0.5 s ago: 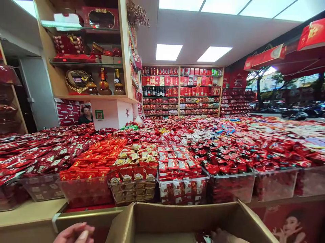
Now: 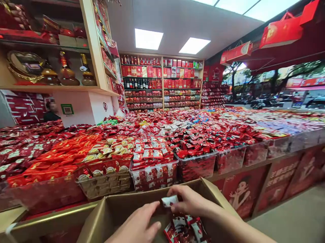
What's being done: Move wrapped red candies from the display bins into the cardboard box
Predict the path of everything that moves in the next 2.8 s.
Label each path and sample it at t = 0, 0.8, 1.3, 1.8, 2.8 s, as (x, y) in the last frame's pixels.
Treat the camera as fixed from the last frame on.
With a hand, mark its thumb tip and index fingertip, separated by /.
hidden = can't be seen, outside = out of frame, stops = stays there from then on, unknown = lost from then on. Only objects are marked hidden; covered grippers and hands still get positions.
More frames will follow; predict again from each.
red and white wrapped candy: (170, 201) (164, 187) (162, 190) (163, 175) (145, 145)
left hand: (160, 221)/(164, 202) (161, 182)/(164, 184) (162, 187)/(165, 184) (147, 176)/(150, 170) (142, 149)/(142, 145)
right hand: (173, 211)/(168, 200) (171, 185)/(171, 180) (170, 194)/(170, 183) (169, 182)/(162, 174) (154, 145)/(149, 147)

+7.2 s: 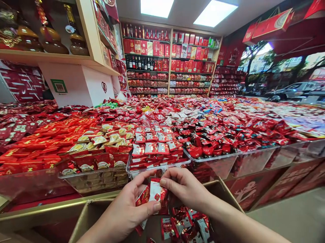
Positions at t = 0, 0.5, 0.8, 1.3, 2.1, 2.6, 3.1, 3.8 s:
red and white wrapped candy: (157, 194) (152, 181) (149, 182) (147, 189) (140, 169) (136, 121) (140, 125) (137, 124)
red and white wrapped candy: (142, 204) (142, 203) (139, 204) (133, 211) (133, 202) (137, 200) (137, 201) (135, 203)
left hand: (160, 201)/(157, 171) (156, 190)/(147, 162) (153, 191)/(148, 164) (144, 195)/(148, 169) (136, 174)/(147, 175) (143, 178)/(147, 176) (146, 181)/(148, 179) (146, 185)/(148, 179)
right hand: (159, 185)/(162, 186) (157, 201)/(161, 179) (161, 197)/(158, 197) (164, 196)/(156, 197) (155, 168)/(155, 170) (140, 126)/(139, 127) stops

